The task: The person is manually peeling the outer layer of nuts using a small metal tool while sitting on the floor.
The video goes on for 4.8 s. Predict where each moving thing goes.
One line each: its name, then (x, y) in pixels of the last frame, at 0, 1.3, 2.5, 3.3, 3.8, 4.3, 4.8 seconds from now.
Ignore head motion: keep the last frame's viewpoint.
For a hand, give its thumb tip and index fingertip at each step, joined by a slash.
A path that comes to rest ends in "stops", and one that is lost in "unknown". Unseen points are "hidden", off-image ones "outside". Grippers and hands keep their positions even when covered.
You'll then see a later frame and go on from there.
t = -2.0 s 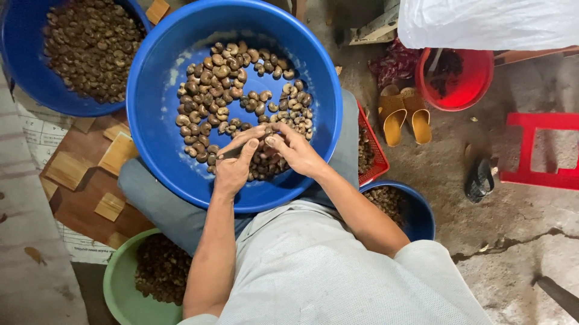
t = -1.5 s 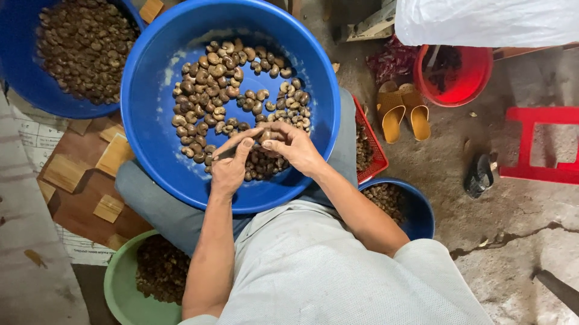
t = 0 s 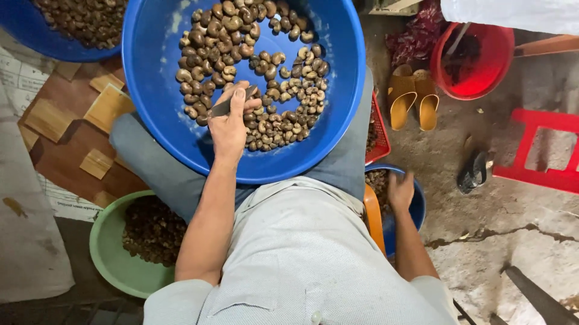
small metal peeling knife: (230, 104) (236, 108) (234, 109) (240, 111) (236, 109) (238, 111) (233, 113)
brown cashew nut: hidden (271, 85) (275, 86) (274, 91) (276, 90) (276, 89) (336, 96)
left hand: (237, 94)/(246, 84) (248, 95)/(258, 80) (252, 95)/(261, 84) (254, 99)/(264, 88) (255, 99)/(265, 88) (255, 100)/(265, 88) (251, 98)/(260, 90)
right hand: (392, 175)/(405, 169) (275, 91)/(270, 76) (280, 95)/(275, 80) (275, 99)/(274, 84) (280, 95)/(277, 82) (280, 98)/(278, 81) (339, 102)/(340, 86)

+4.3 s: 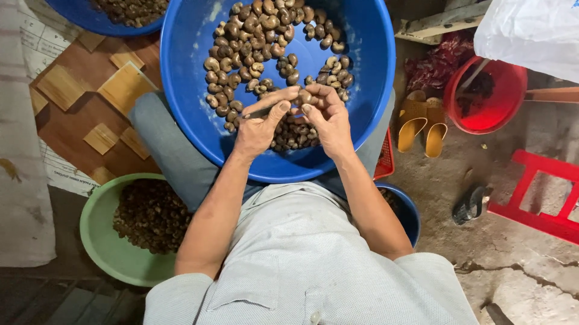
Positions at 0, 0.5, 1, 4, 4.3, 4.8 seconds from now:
small metal peeling knife: (265, 111) (260, 112) (258, 109) (258, 105) (257, 102) (245, 101)
brown cashew nut: (305, 96) (361, 113) hidden hidden hidden hidden
left hand: (285, 103)/(296, 93) (280, 100)/(290, 94) (270, 99)/(276, 93) (272, 93)/(280, 89) (272, 93)/(278, 86) (257, 89)/(263, 81)
right hand: (308, 105)/(308, 89) (364, 119)/(367, 104) (385, 214)/(389, 214) outside (506, 28)/(503, 17) (279, 43)/(266, 22)

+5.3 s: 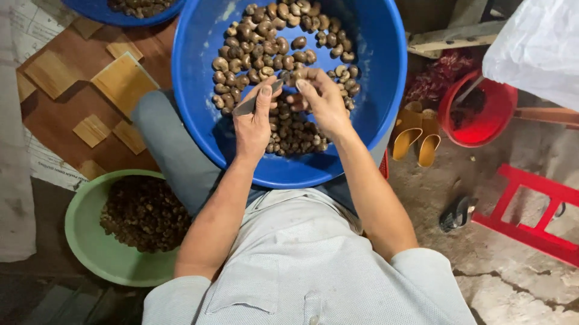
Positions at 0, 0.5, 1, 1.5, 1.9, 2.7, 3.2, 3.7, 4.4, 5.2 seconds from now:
small metal peeling knife: (253, 102) (277, 113) (275, 116) (276, 117) (274, 115) (270, 111) (270, 111) (274, 115) stops
brown cashew nut: (297, 78) (308, 98) (312, 100) (315, 98) (317, 99) (310, 104) (311, 103) (310, 101) (314, 101) (314, 103)
left hand: (267, 90)/(275, 77) (294, 106)/(305, 97) (293, 107)/(305, 96) (294, 110)/(307, 100) (292, 110)/(305, 102) (286, 103)/(301, 98) (290, 104)/(301, 97) (294, 105)/(304, 94) stops
right hand: (302, 81)/(299, 72) (314, 107)/(311, 89) (321, 106)/(310, 90) (329, 103)/(313, 89) (328, 105)/(314, 90) (314, 115)/(314, 93) (321, 110)/(312, 93) (316, 107)/(311, 91) (322, 106)/(319, 92) (316, 110)/(319, 95)

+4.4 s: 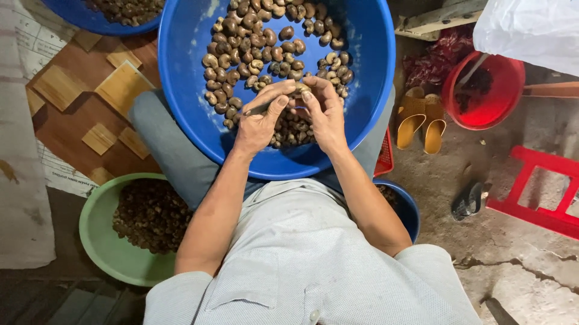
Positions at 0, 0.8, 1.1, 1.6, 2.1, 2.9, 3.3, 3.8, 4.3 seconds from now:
small metal peeling knife: (264, 107) (262, 108) (260, 106) (253, 98) (248, 97) (243, 94) (250, 99) stops
brown cashew nut: hidden hidden hidden hidden hidden hidden (285, 79) (288, 89) (288, 91)
left hand: (282, 98)/(294, 87) (281, 97)/(292, 86) (280, 94)/(290, 86) (266, 91)/(275, 86) (264, 90)/(269, 83) (256, 87)/(261, 75) (265, 88)/(274, 77) (276, 93)/(284, 84) (272, 91)/(281, 82)
right hand: (310, 93)/(305, 80) (305, 99)/(306, 83) (311, 101)/(314, 86) (383, 170)/(390, 171) (406, 150)/(414, 146) (292, 80)/(295, 72) (292, 83)/(290, 74) (292, 93)/(291, 86) (292, 98)/(291, 89)

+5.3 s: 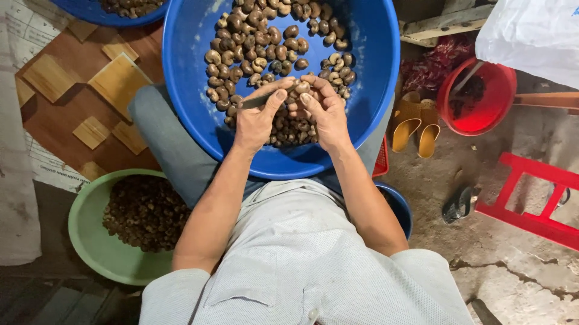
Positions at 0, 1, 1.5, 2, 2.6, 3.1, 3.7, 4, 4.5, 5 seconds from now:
small metal peeling knife: (261, 101) (266, 105) (267, 107) (266, 106) (263, 104) (268, 107) (258, 98) (249, 98) (251, 96) (254, 97)
brown cashew nut: (302, 88) (301, 86) (303, 94) (305, 93) (363, 108) hidden hidden hidden hidden hidden
left hand: (280, 93)/(289, 82) (286, 95)/(295, 83) (287, 96)/(297, 85) (288, 97)/(297, 86) (288, 92)/(294, 87) (287, 99)/(290, 92) (277, 90)/(281, 83) (266, 89)/(272, 82) (268, 88)/(274, 80) (271, 90)/(276, 81)
right hand: (307, 94)/(305, 79) (304, 95)/(302, 75) (307, 97)/(302, 76) (310, 98)/(304, 79) (354, 113)/(365, 94) (390, 212)/(393, 212) (383, 84)/(391, 66) (308, 19)/outside (303, 34)/(301, 17) (313, 65)/(311, 54)

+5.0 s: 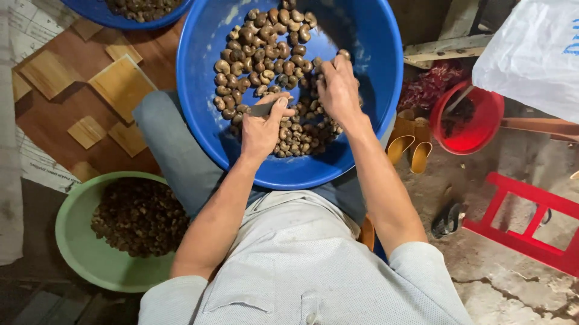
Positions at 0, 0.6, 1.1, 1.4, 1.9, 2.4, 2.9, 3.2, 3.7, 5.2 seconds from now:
small metal peeling knife: (266, 108) (268, 115) (267, 114) (270, 117) (269, 116) (266, 114) (271, 116) (270, 113) (271, 115) (283, 112)
brown cashew nut: hidden (304, 99) (302, 106) (304, 108) (302, 107) (305, 106) (305, 106) (304, 104) (303, 108) (308, 114)
left hand: (283, 102)/(288, 94) (287, 105)/(297, 95) (289, 106)/(298, 99) (291, 106)/(300, 101) (289, 105)/(300, 99) (289, 106)/(299, 98) (292, 107)/(299, 98) (291, 107)/(299, 96) (292, 108)/(298, 99) (300, 114)/(307, 102)
right hand: (323, 81)/(322, 71) (311, 105)/(310, 90) (309, 114)/(308, 98) (309, 116)/(310, 100) (306, 115)/(308, 99) (310, 114)/(311, 100) (308, 112)/(303, 105) (314, 110)/(303, 104) (313, 111)/(302, 102) (313, 117)/(307, 102)

